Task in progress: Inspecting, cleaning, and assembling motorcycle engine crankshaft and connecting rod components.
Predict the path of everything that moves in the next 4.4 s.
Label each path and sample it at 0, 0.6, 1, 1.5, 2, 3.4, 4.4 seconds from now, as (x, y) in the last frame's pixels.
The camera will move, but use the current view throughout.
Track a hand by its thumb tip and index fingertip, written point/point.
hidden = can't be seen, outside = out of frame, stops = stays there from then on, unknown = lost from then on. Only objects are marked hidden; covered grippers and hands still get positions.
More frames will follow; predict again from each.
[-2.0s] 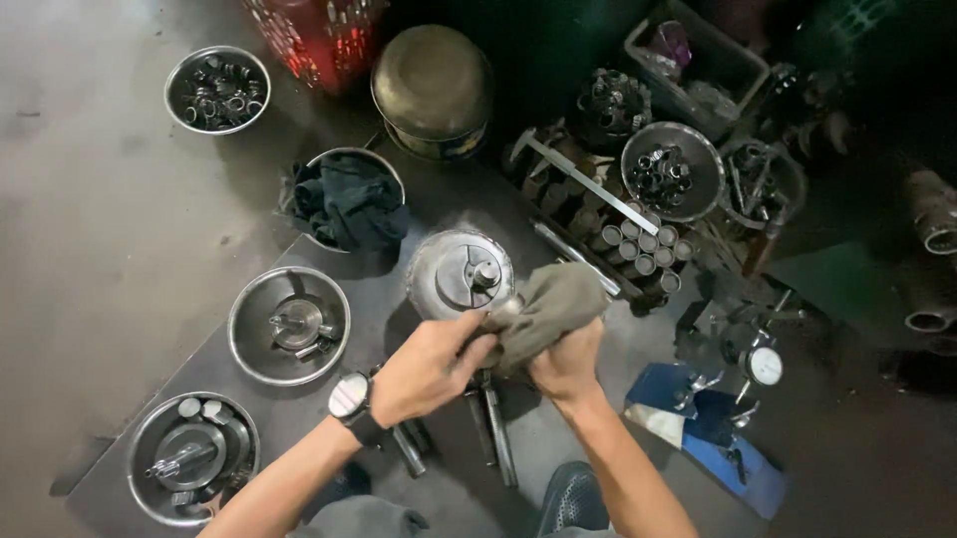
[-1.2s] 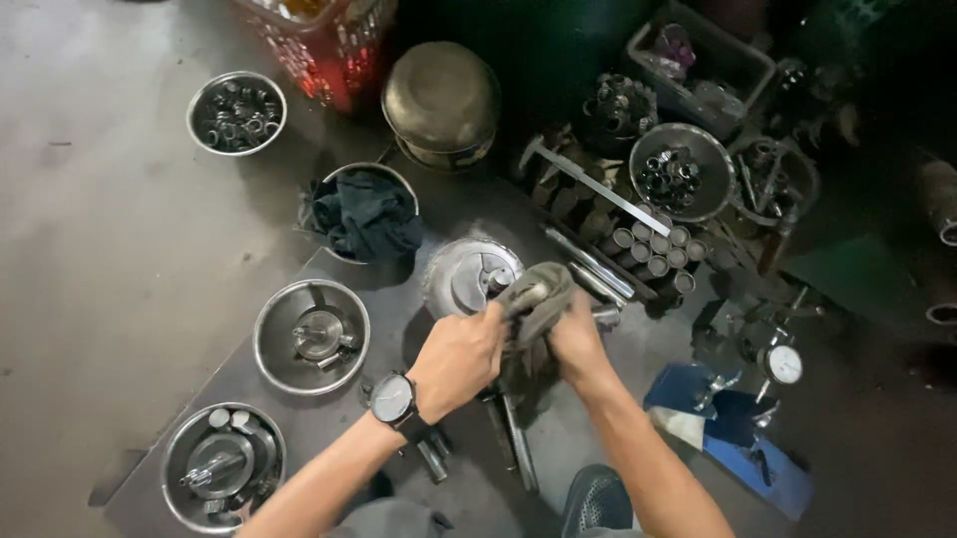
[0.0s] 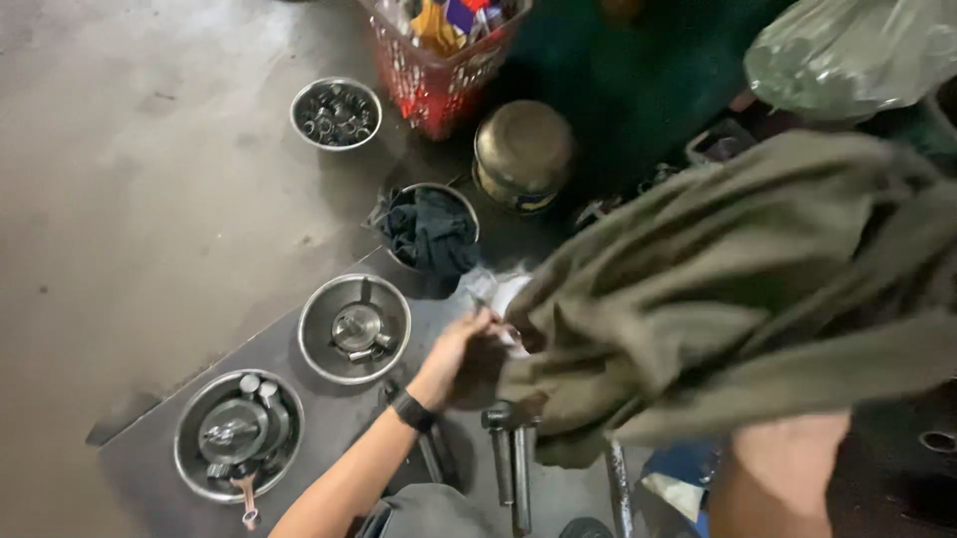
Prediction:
olive green rag: (718, 291) (645, 320) outside outside hidden hidden hidden
steel connecting rod: (495, 321) (656, 248) (906, 269) (668, 274) (605, 288) (582, 319) (594, 331)
left hand: (484, 308)/(500, 316) (642, 268)/(667, 282) (918, 296)/(923, 301) (668, 287)/(668, 297) (562, 230)/(607, 309) (544, 340)/(558, 289) (572, 348)/(583, 307)
right hand: (680, 304)/(679, 268) (618, 408)/(706, 295) outside outside outside/(956, 310) (600, 352)/(609, 279) (596, 347)/(593, 319)

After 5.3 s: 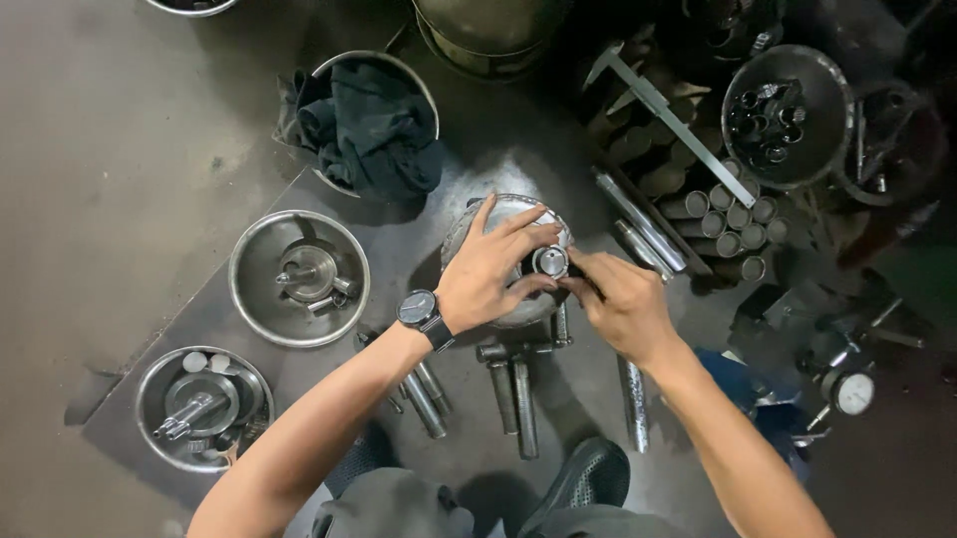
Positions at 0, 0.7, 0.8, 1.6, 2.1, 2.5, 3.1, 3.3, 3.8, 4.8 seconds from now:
steel connecting rod: (568, 267) (595, 258) (638, 259) outside (747, 512) outside (461, 304) (421, 316) (449, 358) (459, 437)
crankshaft half with crank pin: (528, 257) (547, 269) (574, 307) hidden outside hidden (393, 352) (323, 286) (259, 448) (379, 365)
left hand: (550, 289)/(556, 240) (566, 293)/(563, 226) (565, 306)/(574, 249) outside (672, 504)/(660, 472) (535, 343)/(596, 292) (327, 251)/(397, 237) (249, 239)/(301, 205) (216, 324)/(316, 291) (353, 263)/(427, 260)
right hand: (567, 278)/(569, 251) (586, 270)/(595, 244) (619, 280)/(634, 250) outside outside/(743, 463) outside/(766, 494) (436, 259)/(464, 242) (492, 376)/(469, 322) (491, 315)/(474, 241) (509, 422)/(464, 375)

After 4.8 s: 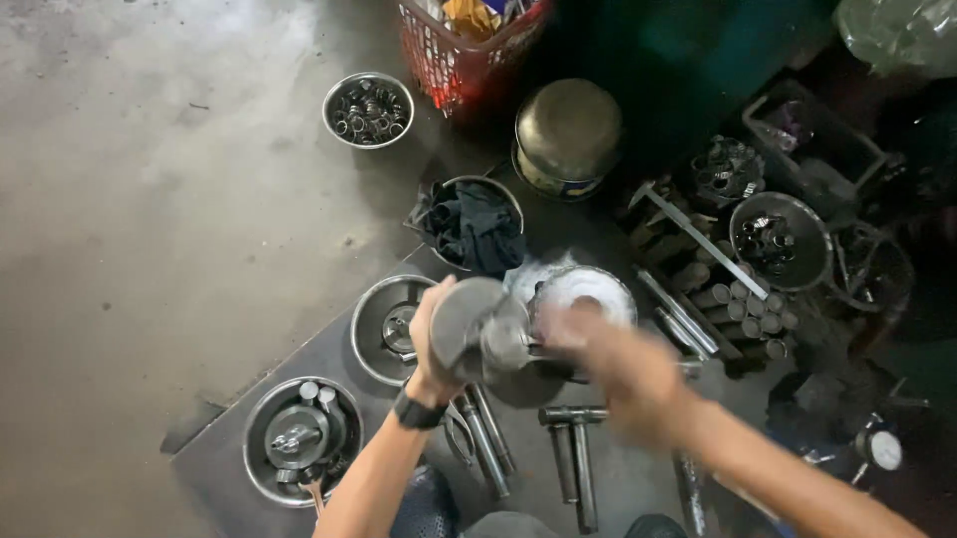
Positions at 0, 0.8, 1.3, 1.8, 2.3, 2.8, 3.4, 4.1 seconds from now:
steel connecting rod: (541, 354) (516, 333) (435, 5) outside outside (584, 274) (590, 217) (682, 292)
crankshaft half with crank pin: (480, 329) (493, 302) (246, 116) outside (266, 72) (562, 313) (569, 263) (652, 331)
left hand: (455, 283)/(502, 287) (424, 277)/(464, 277) outside/(233, 41) unknown
right hand: (575, 340)/(545, 311) (430, 410)/(390, 371) (617, 246)/(636, 176) (547, 357)/(536, 336) (584, 335)/(573, 308) (632, 194)/(575, 204) (556, 311)/(559, 208) (657, 344)/(640, 301)

